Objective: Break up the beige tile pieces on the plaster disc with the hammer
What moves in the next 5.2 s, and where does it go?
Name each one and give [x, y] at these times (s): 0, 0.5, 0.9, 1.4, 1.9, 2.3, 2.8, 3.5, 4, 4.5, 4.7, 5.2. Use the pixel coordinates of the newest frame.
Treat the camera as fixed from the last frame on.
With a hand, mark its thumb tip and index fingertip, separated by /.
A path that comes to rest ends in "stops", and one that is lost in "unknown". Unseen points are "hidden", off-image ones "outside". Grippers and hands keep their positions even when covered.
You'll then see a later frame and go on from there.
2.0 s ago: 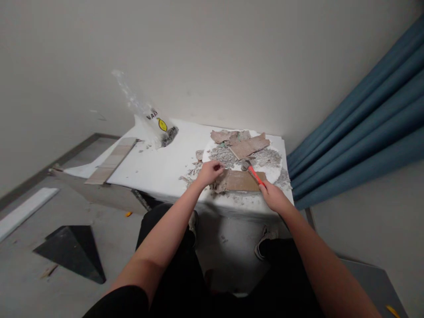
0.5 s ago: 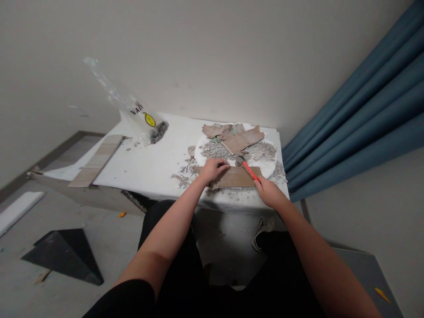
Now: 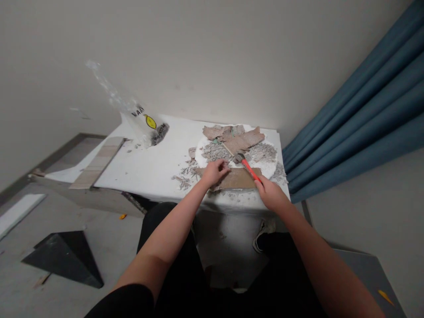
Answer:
red-handled hammer: [249, 169] [243, 172] [244, 169] [244, 169] [243, 170] [241, 173] [240, 172] [244, 171] [242, 172] [243, 172] stops
left hand: [230, 169]/[228, 164] [229, 170]/[224, 159] [229, 170]/[224, 160] [230, 170]/[224, 160] [230, 171]/[225, 161] [229, 170]/[224, 161] [229, 171]/[225, 161] [230, 171]/[226, 161] [224, 169]/[220, 153] [189, 164]/[189, 159] [189, 176]/[188, 175] [191, 175]/[191, 174]

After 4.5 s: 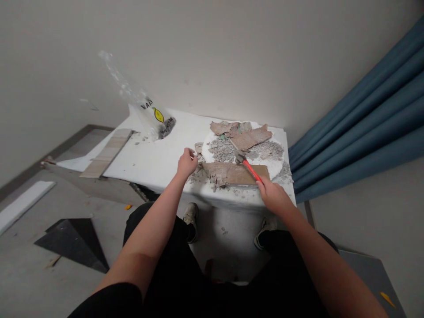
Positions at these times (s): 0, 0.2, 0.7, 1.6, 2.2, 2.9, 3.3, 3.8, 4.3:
red-handled hammer: [250, 169] [253, 170] [253, 169] [253, 170] [254, 170] [254, 169] [254, 169] [260, 163] [251, 171]
small tile fragment: hidden hidden hidden hidden [216, 155] [235, 163] stops
left hand: [196, 160]/[195, 154] [195, 172]/[194, 170] [197, 170]/[197, 169] [197, 170]/[197, 170] [217, 158]/[215, 156] [237, 164]/[235, 166] stops

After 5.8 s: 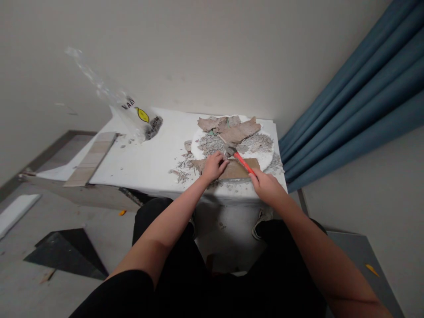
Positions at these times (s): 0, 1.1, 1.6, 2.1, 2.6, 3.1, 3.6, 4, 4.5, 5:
left hand: [228, 163]/[226, 164] [183, 166]/[183, 165] [198, 162]/[194, 158] [224, 156]/[223, 157] [229, 160]/[227, 162] [229, 161]/[227, 163] [229, 163]/[226, 152] [228, 165]/[227, 152] [210, 155]/[209, 140] [186, 156]/[185, 150]

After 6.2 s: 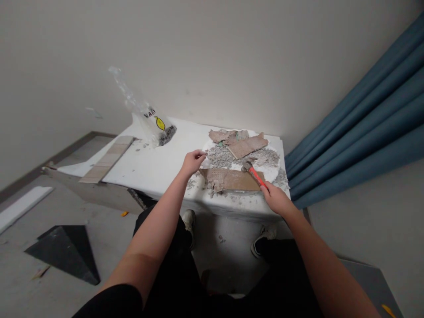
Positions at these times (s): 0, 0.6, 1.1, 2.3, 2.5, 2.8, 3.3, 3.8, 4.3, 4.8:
small tile fragment: [206, 154] [237, 169] [237, 170] [236, 171] [237, 170] hidden hidden hidden hidden hidden
left hand: [206, 157]/[205, 158] [238, 171]/[236, 172] [238, 171]/[235, 173] [238, 173]/[236, 175] [238, 174]/[236, 176] [225, 166]/[227, 160] [197, 160]/[198, 154] [189, 172]/[188, 172] [192, 171]/[192, 171] [193, 167]/[191, 165]

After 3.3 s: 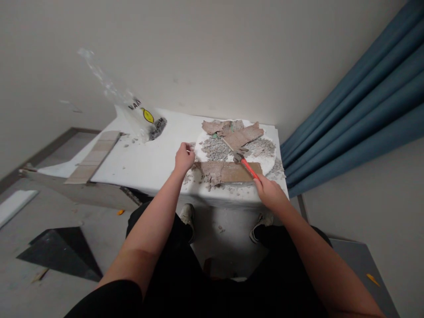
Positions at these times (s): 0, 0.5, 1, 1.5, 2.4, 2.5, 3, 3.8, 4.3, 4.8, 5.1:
red-handled hammer: [248, 168] [253, 165] [255, 166] [255, 167] [254, 166] [255, 166] [254, 166] [255, 161] [251, 163] stops
small tile fragment: hidden hidden hidden [190, 162] [234, 160] [234, 160] [235, 161] [234, 163] [234, 163] hidden hidden
left hand: [191, 154]/[192, 147] [184, 166]/[183, 166] [186, 165]/[187, 165] [188, 161]/[185, 159] [235, 162]/[234, 162] [235, 162]/[234, 163] [235, 164]/[235, 164] [235, 165]/[233, 155] [235, 166]/[233, 155] [235, 166]/[233, 155] [231, 166]/[229, 148]

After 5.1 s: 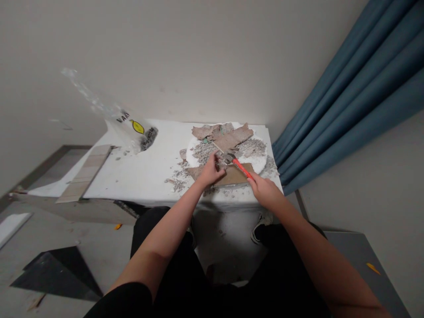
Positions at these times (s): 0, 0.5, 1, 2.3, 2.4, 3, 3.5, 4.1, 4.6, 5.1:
red-handled hammer: [240, 168] [239, 170] [243, 164] [250, 166] stops
small tile fragment: hidden hidden hidden hidden hidden [178, 164] [182, 162] [226, 162] stops
left hand: [223, 169]/[219, 151] [214, 168]/[217, 153] [207, 162]/[209, 149] [181, 173]/[180, 171] [182, 173]/[181, 171] [178, 165]/[178, 167] [181, 163]/[179, 164] [227, 163]/[225, 167] [229, 165]/[227, 169] [229, 166]/[228, 168]

